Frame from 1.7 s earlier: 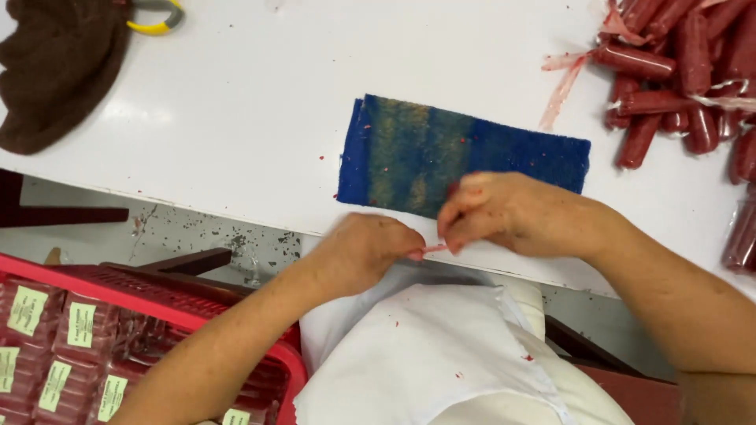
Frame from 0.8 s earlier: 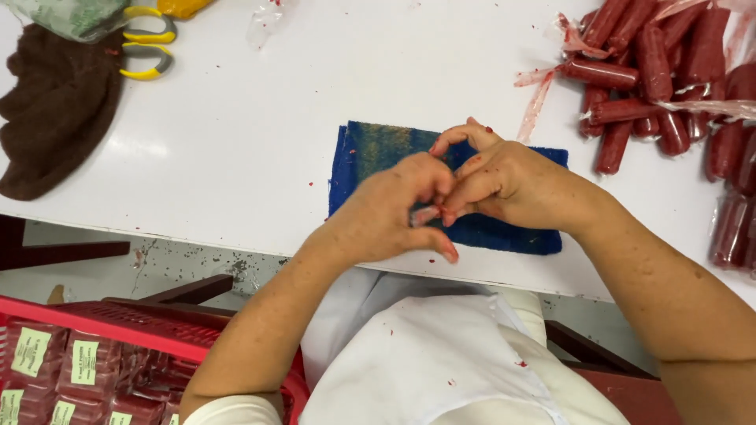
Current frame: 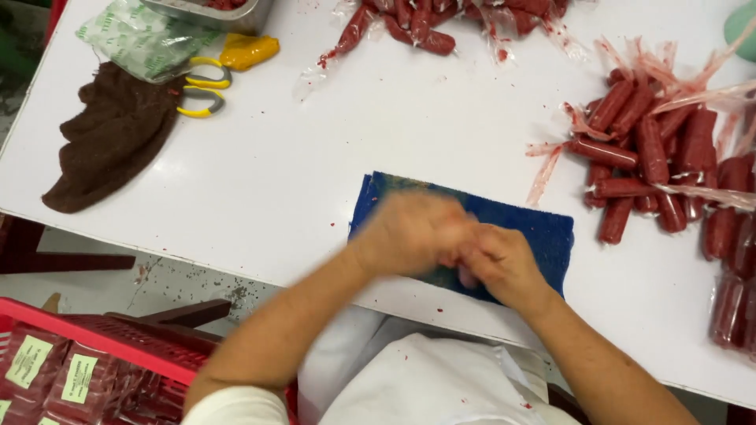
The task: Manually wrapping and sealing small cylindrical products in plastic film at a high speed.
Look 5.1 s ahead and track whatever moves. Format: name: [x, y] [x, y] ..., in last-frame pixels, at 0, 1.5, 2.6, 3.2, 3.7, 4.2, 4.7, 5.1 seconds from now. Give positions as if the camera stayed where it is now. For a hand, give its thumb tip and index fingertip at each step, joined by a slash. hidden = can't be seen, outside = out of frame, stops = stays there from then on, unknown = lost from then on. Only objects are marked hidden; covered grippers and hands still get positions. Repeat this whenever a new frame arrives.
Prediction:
red sausage in clear film: [468, 267] [673, 104] stops
red sausage in clear film: hidden [374, 233] [232, 204] [398, 194] [467, 240] [442, 331] [470, 278] [457, 260]
left hand: [463, 217]/[476, 218] [406, 252]/[396, 229] [271, 188]/[283, 194] [279, 226]/[301, 209] [433, 332]/[427, 326] [430, 294]/[438, 296] [452, 248]/[448, 247] [469, 265]/[449, 249]
right hand: [457, 241]/[457, 248] [417, 203]/[416, 220] unknown

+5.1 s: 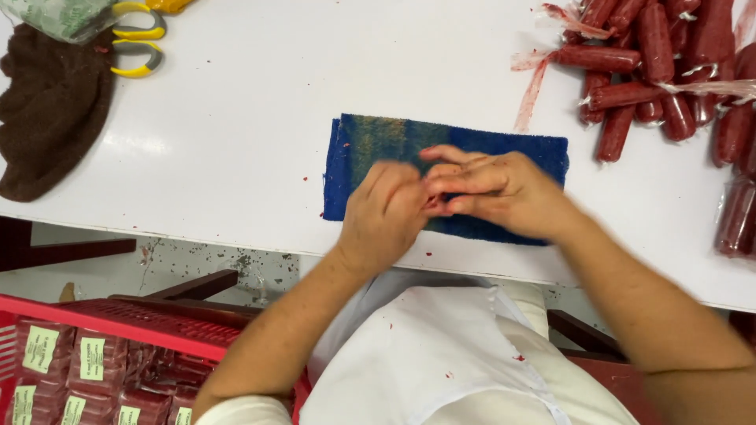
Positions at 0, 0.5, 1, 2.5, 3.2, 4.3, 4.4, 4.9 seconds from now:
red sausage in clear film: [433, 203] [438, 185] [716, 12] [700, 13] stops
red sausage in clear film: hidden hidden outside [404, 190] [272, 180] [426, 169] [432, 189] [433, 179]
left hand: [450, 207]/[427, 193] [456, 174]/[463, 173] outside [396, 208]/[377, 207] [214, 115]/[237, 121] [405, 251]/[408, 259] [401, 251]/[404, 260] [431, 210]/[438, 209]
right hand: [444, 201]/[429, 187] [439, 178]/[438, 161] [644, 32]/outside [388, 161]/[402, 169] outside [408, 232]/[397, 236] [435, 236]/[422, 251] [452, 208]/[448, 209]

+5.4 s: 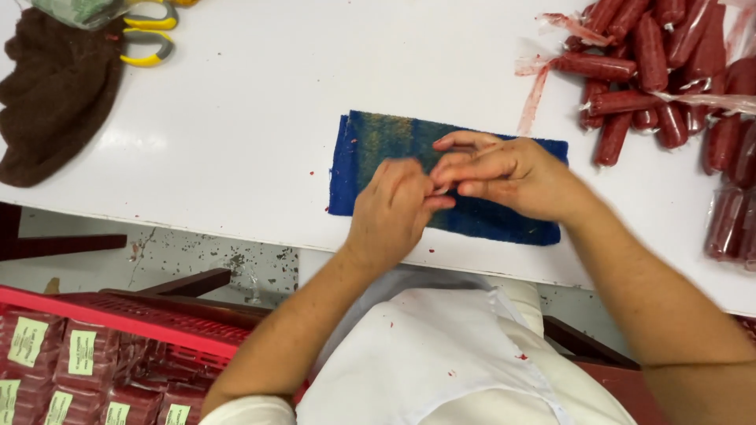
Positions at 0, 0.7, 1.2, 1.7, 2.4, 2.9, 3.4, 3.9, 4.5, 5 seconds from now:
red sausage in clear film: [441, 189] [466, 165] [627, 22] outside stops
red sausage in clear film: hidden hidden outside [439, 70] [359, 180] [305, 157] [194, 93] [345, 92] [418, 207] [412, 231]
left hand: [452, 198]/[434, 185] [484, 154]/[480, 120] outside [486, 14]/[490, 35] [390, 200]/[356, 200] [324, 161]/[329, 103] [201, 70]/[217, 68] [283, 107]/[294, 104] [400, 282]/[406, 283] [375, 188]/[416, 172]
right hand: [458, 186]/[443, 176] [454, 156]/[469, 126] [617, 33]/[618, 16] outside [388, 158]/[407, 176] [339, 145]/[338, 156] unknown

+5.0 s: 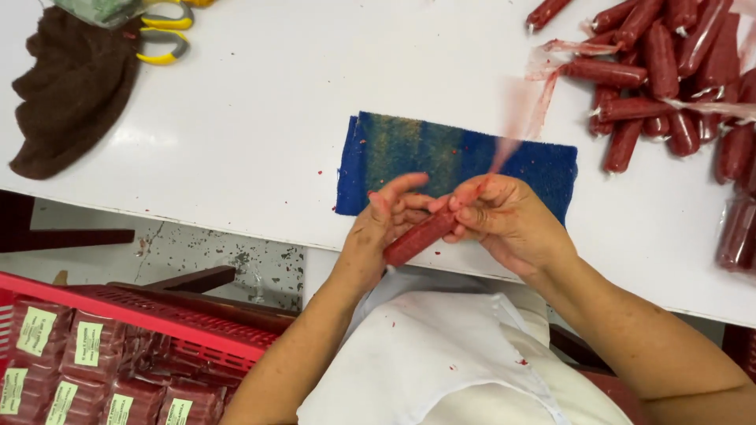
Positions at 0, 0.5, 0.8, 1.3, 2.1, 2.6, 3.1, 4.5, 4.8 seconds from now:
red sausage in clear film: [419, 237] [428, 228] [412, 232] [381, 171] [251, 71] [432, 205] [435, 293] [443, 210] [484, 190]
left hand: [385, 194]/[425, 180] [440, 234]/[429, 242] [430, 241]/[412, 227] [378, 192]/[376, 112] [273, 60]/[292, 66] [359, 239]/[370, 243] [441, 262]/[443, 266] [475, 224]/[447, 197] [473, 192]/[473, 165]
right hand: [458, 211]/[454, 205] [460, 233]/[438, 195] [453, 199]/[438, 214] [405, 129]/[409, 145] [291, 71]/[269, 95] [418, 248]/[407, 248] [477, 273]/[469, 267] [461, 211]/[464, 196] [455, 197]/[485, 170]

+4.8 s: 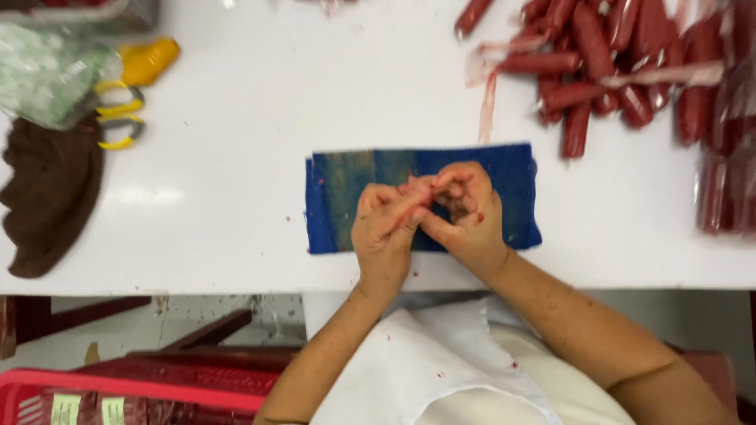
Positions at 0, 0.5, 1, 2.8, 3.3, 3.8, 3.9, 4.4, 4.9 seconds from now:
red sausage in clear film: [443, 203] [460, 174] hidden hidden [528, 77] stops
red sausage in clear film: hidden hidden outside [320, 219] [318, 143] [447, 197] [435, 218] [428, 267] [398, 171]
left hand: [422, 214]/[417, 187] [376, 46]/[375, 53] outside [219, 186]/[243, 189] [146, 110]/[180, 107] [306, 260]/[318, 263] [252, 281]/[252, 233] [396, 312]/[403, 311] [415, 224]/[420, 238]
right hand: [411, 218]/[435, 186] [446, 137]/[442, 136] [473, 58]/[460, 36] unknown

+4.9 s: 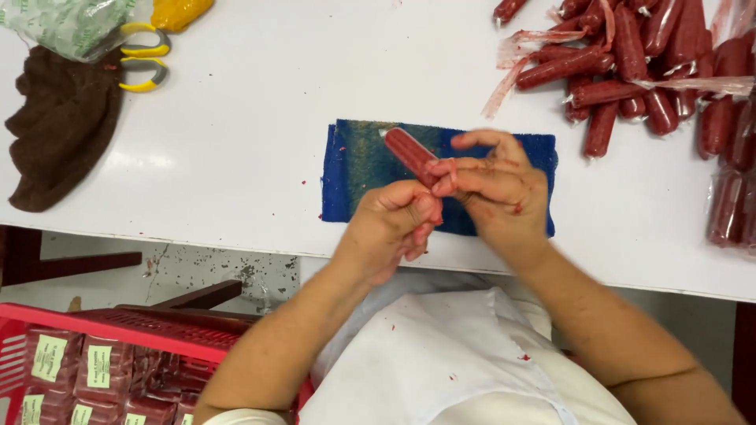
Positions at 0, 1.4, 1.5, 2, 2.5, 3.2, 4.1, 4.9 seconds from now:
red sausage in clear film: [412, 156] [474, 213] [494, 176] [601, 65] stops
red sausage in clear film: hidden hidden hidden outside [414, 140] [359, 173] [217, 144] [424, 197]
left hand: [437, 199]/[440, 214] [450, 143]/[464, 145] [445, 71]/[461, 76] outside [419, 149]/[424, 157] [388, 197]/[394, 146] [246, 118]/[254, 121] [247, 217]/[288, 167]
right hand: [438, 190]/[438, 193] [454, 167]/[450, 180] [486, 118]/[471, 137] [509, 79]/[503, 38] [487, 25]/outside [385, 155]/[389, 171] outside [416, 193]/[419, 198]

